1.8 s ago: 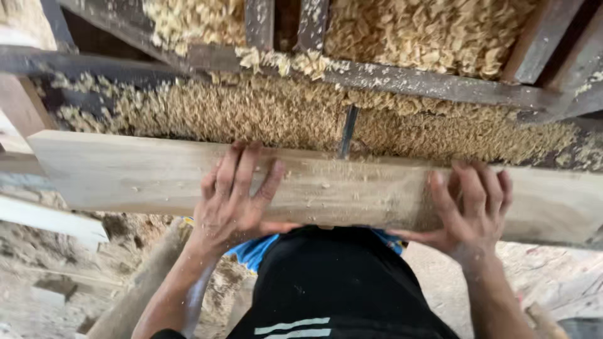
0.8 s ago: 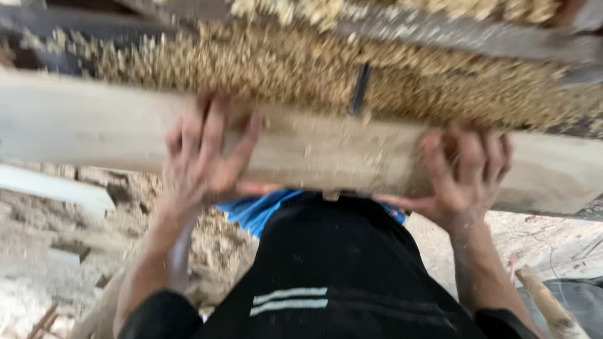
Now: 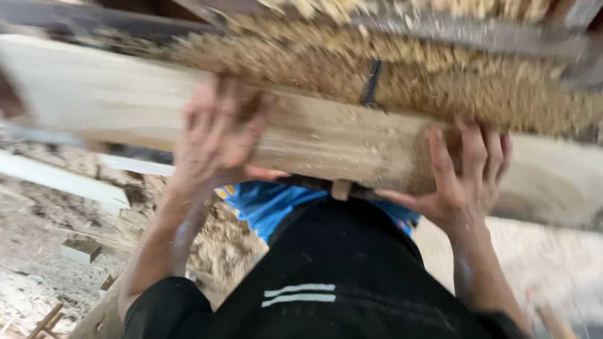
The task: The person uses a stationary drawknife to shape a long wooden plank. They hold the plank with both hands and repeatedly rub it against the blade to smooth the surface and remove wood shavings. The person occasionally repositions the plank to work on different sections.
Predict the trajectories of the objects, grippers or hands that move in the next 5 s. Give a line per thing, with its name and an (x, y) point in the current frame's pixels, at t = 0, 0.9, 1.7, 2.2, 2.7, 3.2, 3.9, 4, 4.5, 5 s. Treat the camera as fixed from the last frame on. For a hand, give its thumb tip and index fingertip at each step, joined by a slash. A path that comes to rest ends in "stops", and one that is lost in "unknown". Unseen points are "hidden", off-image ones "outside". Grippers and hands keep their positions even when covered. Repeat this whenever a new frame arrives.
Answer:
long pale wooden plank: (311, 139) (330, 123) (290, 136) (290, 132) (304, 123) (330, 123) (350, 150) (347, 142) (351, 136) (355, 131)
left hand: (288, 182)/(270, 95) (290, 162)/(267, 80) (276, 167)/(269, 97) (271, 167)/(266, 104) (282, 164)/(277, 92) (274, 164)/(275, 92) (267, 182)/(237, 119) (265, 177)/(239, 116) (269, 170)/(243, 106) (273, 162)/(244, 91)
right hand: (380, 191)/(431, 133) (400, 172)/(432, 103) (365, 180)/(400, 114) (366, 174)/(398, 112) (373, 174)/(408, 101) (378, 182)/(405, 120) (362, 196)/(396, 134) (365, 193)/(402, 131) (371, 185)/(407, 120) (368, 180)/(406, 116)

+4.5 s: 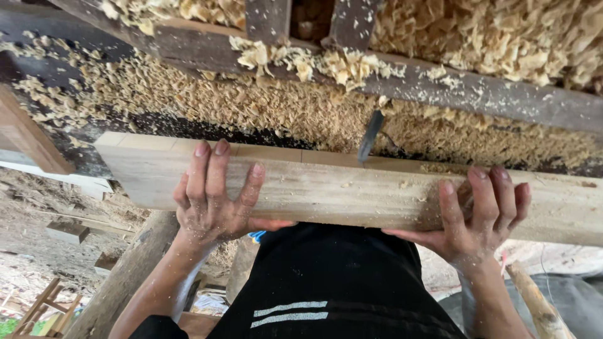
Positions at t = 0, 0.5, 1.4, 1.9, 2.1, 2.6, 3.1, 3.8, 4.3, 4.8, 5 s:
long pale wooden plank: (379, 193) (385, 190) (395, 202) (389, 218) (387, 208) (388, 195) (384, 196) (385, 215) (388, 191) (394, 226) (386, 222)
left hand: (286, 223)/(258, 158) (291, 219)/(262, 147) (294, 221)/(265, 152) (293, 240)/(264, 175) (293, 236)/(263, 171) (289, 223)/(263, 156) (291, 223)/(263, 151) (295, 247)/(265, 189) (295, 223)/(261, 158) (308, 252)/(267, 179) (300, 259)/(267, 202)
right hand: (390, 232)/(443, 180) (388, 227)/(442, 174) (388, 234)/(451, 186) (386, 243)/(437, 196) (390, 239)/(441, 193) (391, 234)/(446, 186) (394, 230)/(450, 178) (392, 249)/(442, 206) (396, 231)/(449, 180) (392, 249)/(449, 201) (393, 255)/(443, 214)

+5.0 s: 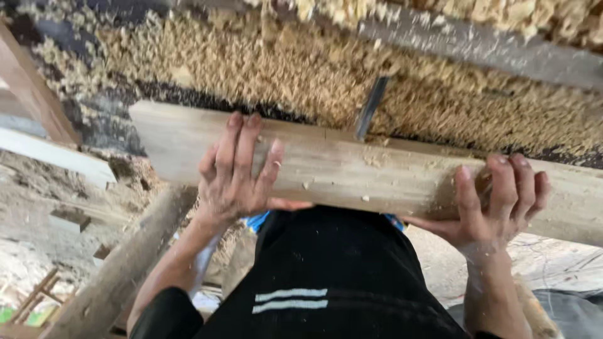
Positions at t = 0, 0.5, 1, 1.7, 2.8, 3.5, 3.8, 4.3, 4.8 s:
long pale wooden plank: (398, 179) (405, 160) (411, 145) (413, 172) (409, 178) (409, 163) (408, 151) (412, 182) (412, 170)
left hand: (308, 216)/(278, 148) (308, 185)/(281, 115) (312, 173)/(280, 85) (309, 200)/(285, 132) (310, 203)/(285, 139) (316, 188)/(297, 120) (321, 179)/(303, 101) (318, 208)/(298, 147) (326, 196)/(303, 138)
right hand: (403, 223)/(457, 174) (408, 207)/(463, 151) (418, 192)/(483, 130) (411, 213)/(467, 160) (410, 216)/(463, 166) (419, 212)/(473, 160) (415, 194)/(482, 135) (418, 217)/(469, 169) (424, 211)/(468, 161)

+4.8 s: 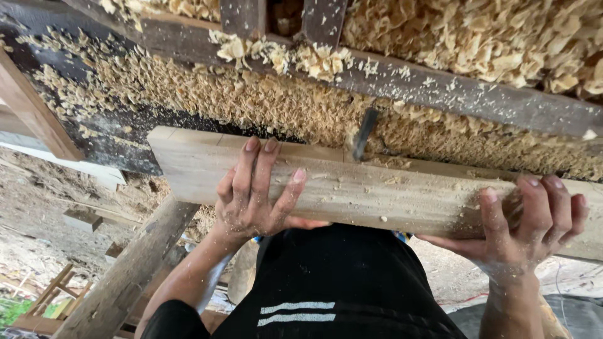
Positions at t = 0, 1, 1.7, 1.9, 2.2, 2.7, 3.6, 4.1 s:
long pale wooden plank: (416, 199) (413, 190) (419, 198) (421, 195) (422, 195) (415, 192) (419, 200) (428, 218)
left hand: (325, 224)/(299, 169) (318, 209)/(305, 128) (326, 227)/(303, 167) (326, 225)/(307, 163) (327, 225)/(308, 163) (330, 213)/(313, 138) (314, 220)/(288, 149) (316, 237)/(291, 167)
right hand: (430, 236)/(477, 189) (420, 229)/(490, 179) (429, 230)/(494, 189) (431, 229)/(495, 187) (430, 229)/(494, 184) (431, 224)/(500, 170) (417, 236)/(485, 192) (410, 245)/(476, 194)

